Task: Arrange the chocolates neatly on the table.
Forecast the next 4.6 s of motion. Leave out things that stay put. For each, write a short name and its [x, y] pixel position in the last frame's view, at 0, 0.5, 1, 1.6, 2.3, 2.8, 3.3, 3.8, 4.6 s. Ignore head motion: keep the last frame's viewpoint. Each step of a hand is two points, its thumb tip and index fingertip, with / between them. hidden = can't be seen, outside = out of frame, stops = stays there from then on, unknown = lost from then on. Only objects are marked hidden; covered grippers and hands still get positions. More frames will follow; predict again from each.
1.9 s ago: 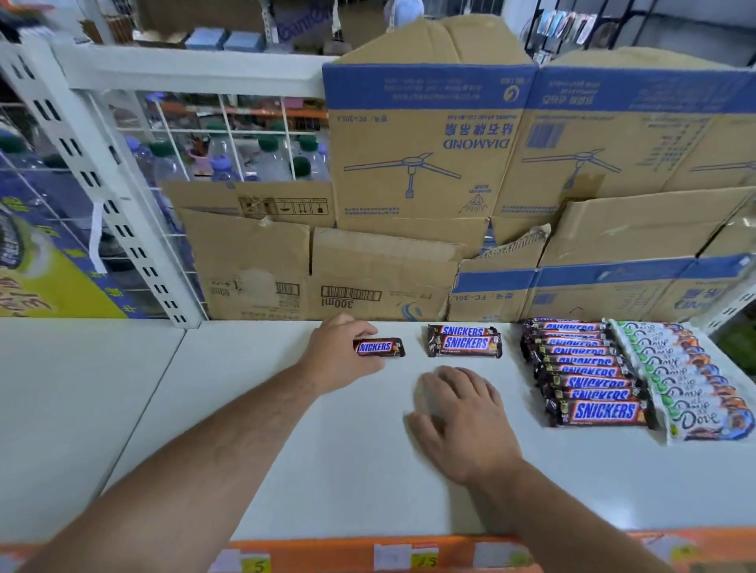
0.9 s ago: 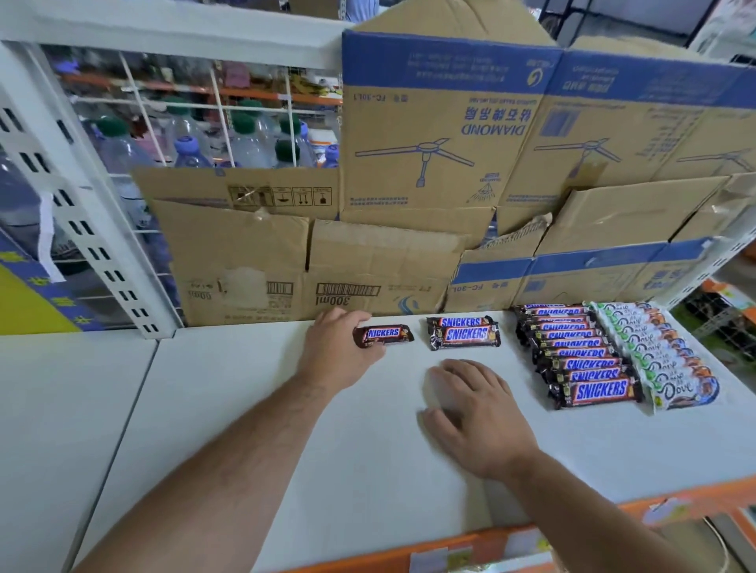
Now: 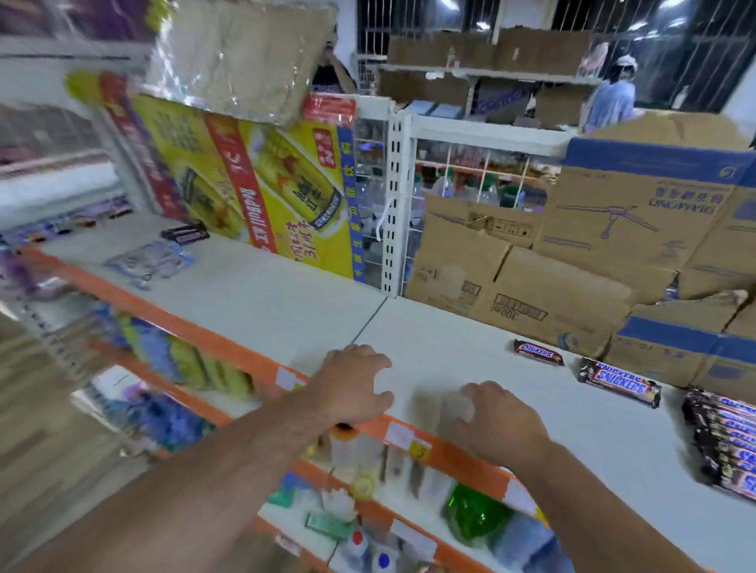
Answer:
small Snickers bar: hidden hidden [179, 230] [179, 230] [192, 232] [200, 235] [228, 252] [273, 312] [459, 347]
small Snickers bar: hidden hidden [185, 235] [185, 235] [200, 244] [218, 253] [239, 278] [273, 352] [466, 406]
left hand: [392, 391]/[392, 360] [217, 336]/[224, 310] [131, 284]/[141, 264] [147, 226]/[159, 224] [182, 240]/[190, 235] [193, 237]/[204, 228] [219, 254]/[231, 247] [259, 316]/[276, 303] [445, 351]/[461, 338]
right hand: [450, 414]/[460, 399] [244, 357]/[265, 328] [158, 292]/[173, 272] [196, 244]/[197, 232] [199, 250]/[208, 242] [216, 260]/[228, 253] [236, 286]/[246, 279] [270, 363]/[287, 343] [463, 420]/[477, 398]

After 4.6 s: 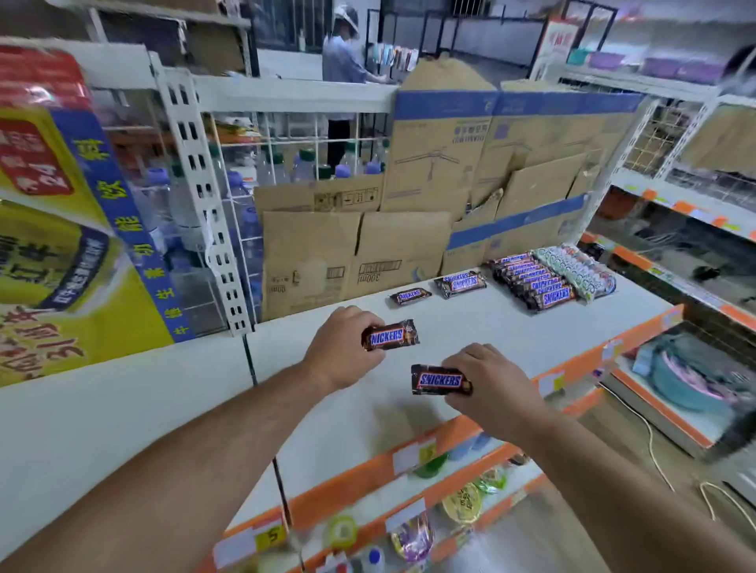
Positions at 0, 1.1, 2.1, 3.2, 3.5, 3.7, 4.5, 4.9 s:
small Snickers bar: [389, 336] [416, 300] stops
small Snickers bar: [441, 380] [464, 330] [462, 330] [423, 304] stops
left hand: [381, 348]/[384, 326] [410, 309]/[407, 294] [412, 301]/[403, 284] [413, 339]/[390, 317] [411, 339]/[390, 316] [410, 338]/[389, 315] [410, 344]/[387, 321] [375, 411]/[341, 380]
right hand: [449, 393]/[440, 366] [471, 342]/[460, 324] [467, 341]/[458, 323] [431, 309]/[419, 291] [429, 305]/[420, 291] [427, 305]/[420, 290] [446, 351]/[436, 331] [424, 404]/[410, 372]

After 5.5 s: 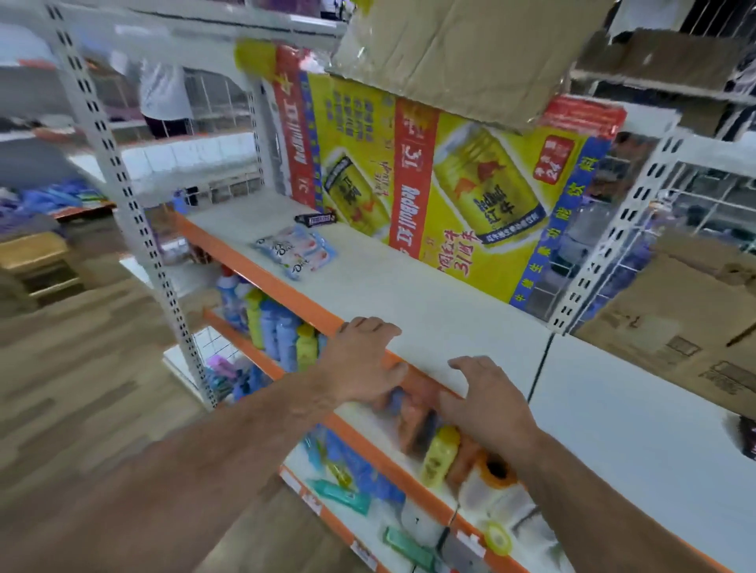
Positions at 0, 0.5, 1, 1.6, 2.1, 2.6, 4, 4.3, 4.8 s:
small Snickers bar: hidden [304, 212] [304, 212] [309, 214] [316, 218] [362, 228] [743, 460] outside outside
small Snickers bar: [319, 220] [319, 220] [319, 220] [318, 220] [329, 233] [370, 250] outside outside outside
left hand: [404, 361]/[401, 325] [294, 276]/[296, 254] [290, 222]/[288, 213] [305, 224]/[304, 217] [308, 217]/[312, 213] [349, 229]/[359, 220] [722, 457]/[740, 442] outside outside
right hand: [440, 390]/[449, 357] [324, 291]/[335, 272] [323, 235]/[335, 225] [323, 230]/[327, 207] [328, 240]/[338, 232] [369, 258]/[376, 250] outside outside outside

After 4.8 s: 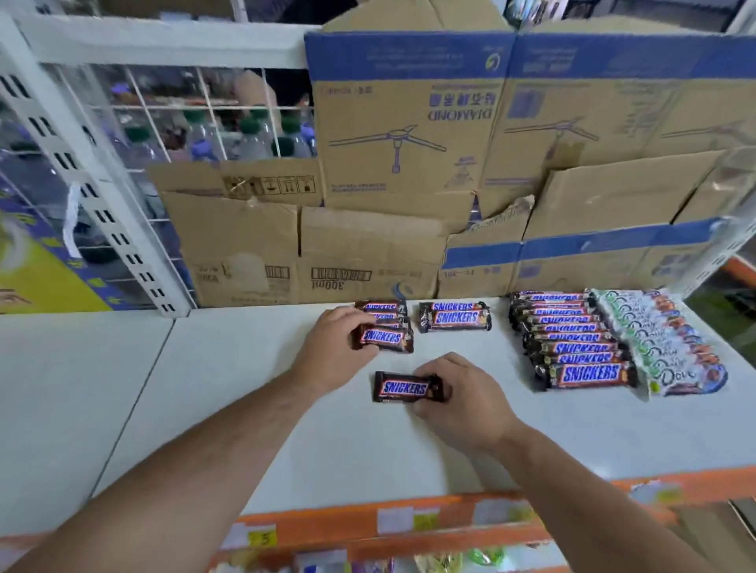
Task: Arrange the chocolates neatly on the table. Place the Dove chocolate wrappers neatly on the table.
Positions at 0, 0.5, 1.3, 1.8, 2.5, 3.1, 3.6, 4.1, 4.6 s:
small Snickers bar: [408, 389] [408, 388] [389, 353] stops
left hand: [375, 347]/[374, 318] [373, 356]/[359, 308] [347, 370]/[335, 330] [347, 371]/[335, 330] [346, 373]/[334, 332] [241, 498]/[228, 430] outside outside outside
right hand: [417, 407]/[415, 380] [413, 406]/[416, 377] [395, 366]/[395, 335] [391, 355]/[389, 329] [395, 384]/[407, 341] [309, 482]/[301, 431] outside outside outside

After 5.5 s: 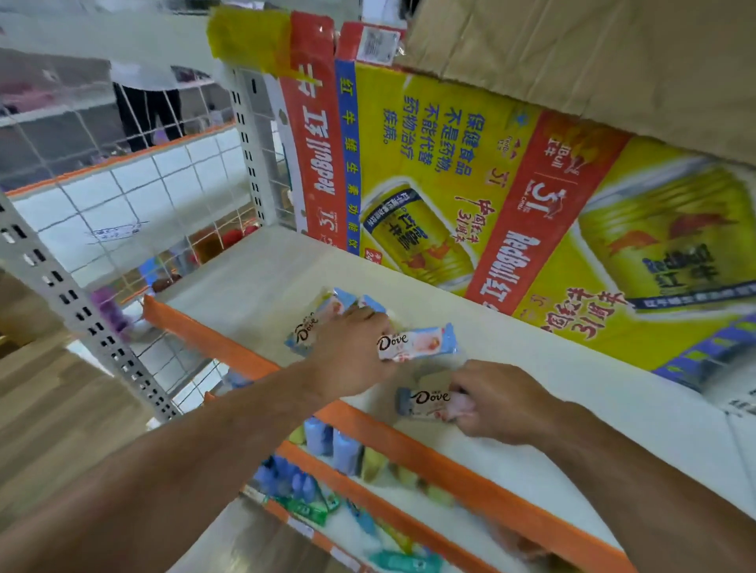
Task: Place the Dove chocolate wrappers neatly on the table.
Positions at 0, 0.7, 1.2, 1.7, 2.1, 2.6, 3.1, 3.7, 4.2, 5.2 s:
light blue Dove bar: [413, 343] [669, 469] outside outside outside outside stops
light blue Dove bar: [435, 403] [725, 555] outside outside outside outside outside outside stops
left hand: [394, 363]/[383, 338] [657, 491]/[654, 446] outside outside outside outside outside outside outside/[738, 550] [303, 386]/[307, 360]
right hand: [460, 415]/[465, 403] outside/[753, 562] outside outside outside outside outside outside outside [373, 392]/[362, 358]

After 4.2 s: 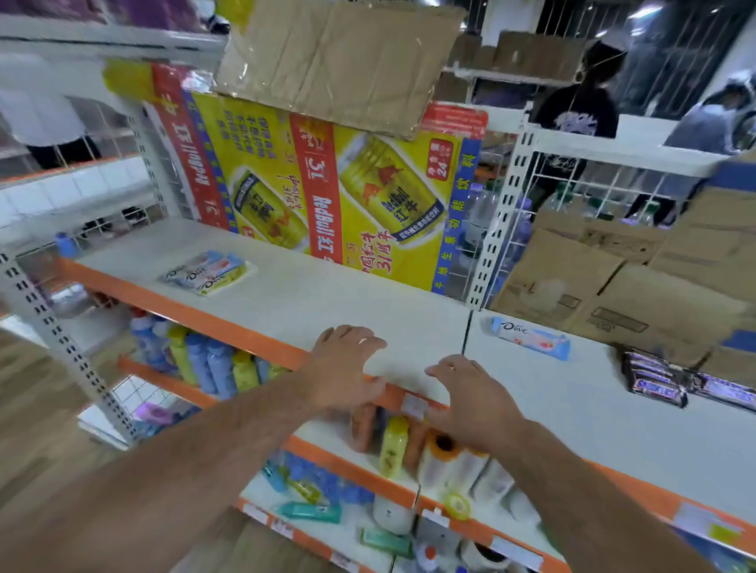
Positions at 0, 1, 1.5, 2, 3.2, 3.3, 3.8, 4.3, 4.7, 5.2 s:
light blue Dove bar: [188, 265] [188, 265] [189, 261] [191, 262] [296, 310] [323, 321] [490, 380] [529, 353] [529, 338] [530, 338]
light blue Dove bar: [207, 271] [207, 271] [203, 273] [203, 275] [306, 340] [335, 352] [515, 426] [558, 402] [545, 373] [539, 374]
left hand: [381, 377]/[386, 339] [152, 288]/[163, 280] [182, 274]/[180, 267] [174, 281]/[170, 277] [269, 323]/[287, 302] [295, 332]/[314, 312] [462, 392]/[476, 363] [510, 358]/[523, 335] [506, 340]/[520, 326] [509, 341]/[519, 324]
right hand: [417, 402]/[423, 365] [203, 292]/[201, 276] [223, 265]/[207, 267] [219, 271]/[208, 265] [319, 352]/[324, 335] [349, 366]/[353, 349] [544, 451]/[548, 439] [580, 420]/[580, 403] [564, 384]/[562, 370] [562, 385]/[558, 373]

